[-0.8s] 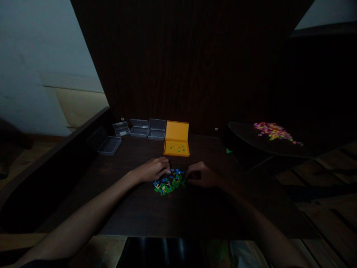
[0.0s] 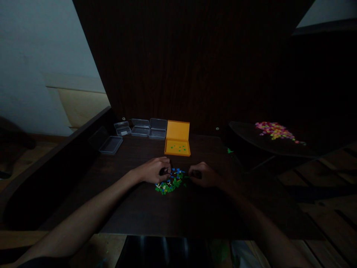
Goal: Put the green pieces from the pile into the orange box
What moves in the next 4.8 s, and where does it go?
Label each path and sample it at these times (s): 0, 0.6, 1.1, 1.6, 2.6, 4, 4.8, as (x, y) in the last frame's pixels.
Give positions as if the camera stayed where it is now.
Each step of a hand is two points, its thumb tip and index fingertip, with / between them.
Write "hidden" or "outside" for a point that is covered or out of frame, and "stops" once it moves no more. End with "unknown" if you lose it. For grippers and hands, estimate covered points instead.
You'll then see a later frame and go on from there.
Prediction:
small green piece: hidden (189, 174) (188, 173) (189, 173) (189, 172) (187, 146) (188, 148)
right hand: (191, 178)/(191, 178) (193, 175)/(193, 175) (191, 177)/(189, 174) (191, 177)/(189, 174) (191, 174)/(190, 172) (188, 148)/(187, 147) (190, 149)/(189, 152)

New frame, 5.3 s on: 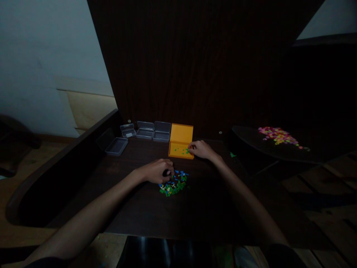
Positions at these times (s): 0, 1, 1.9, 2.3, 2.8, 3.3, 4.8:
right hand: (190, 150)/(188, 149) (191, 147)/(190, 148) (190, 179)/(187, 179) (187, 178)/(186, 176) (188, 179)/(187, 177) (187, 178)/(188, 179) (188, 178)/(188, 180)

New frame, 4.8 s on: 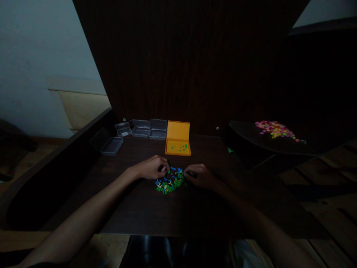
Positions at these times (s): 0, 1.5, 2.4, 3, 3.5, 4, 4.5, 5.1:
small green piece: hidden hidden hidden (170, 166) (172, 146) stops
left hand: (163, 172)/(167, 175) (164, 173)/(167, 174) (169, 172)/(170, 174) (170, 167)/(170, 169) (171, 143)/(171, 144) (170, 143)/(170, 146) (170, 154)/(174, 155) (174, 171)/(180, 172)

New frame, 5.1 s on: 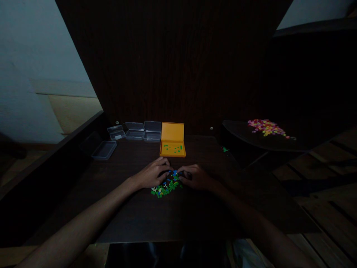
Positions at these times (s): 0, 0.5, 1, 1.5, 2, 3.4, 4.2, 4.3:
left hand: (169, 174)/(175, 173) (167, 173)/(170, 175) (168, 172)/(170, 171) (167, 174)/(169, 169) (166, 172)/(168, 173) (161, 169)/(163, 168) (160, 165)/(162, 167) (159, 162)/(161, 163)

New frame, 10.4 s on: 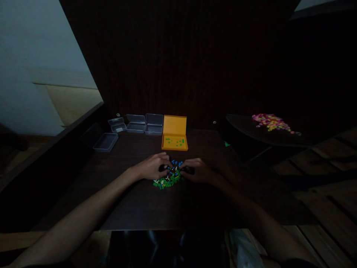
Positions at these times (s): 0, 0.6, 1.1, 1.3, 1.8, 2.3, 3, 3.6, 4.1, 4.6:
small green piece: hidden (170, 167) (169, 150) (168, 145) stops
left hand: (168, 170)/(172, 171) (170, 169)/(170, 172) (167, 152)/(169, 153) (166, 146)/(168, 146) (165, 145)/(168, 146) (164, 143)/(168, 145) (175, 175)/(179, 174) (174, 174)/(178, 175) (175, 174)/(178, 175) (177, 170)/(178, 172)
right hand: (181, 173)/(180, 172) (180, 173)/(180, 174) (180, 169)/(180, 169) (181, 168)/(182, 168) (188, 167)/(188, 169) (185, 174)/(187, 173) (187, 174)/(186, 174) stops

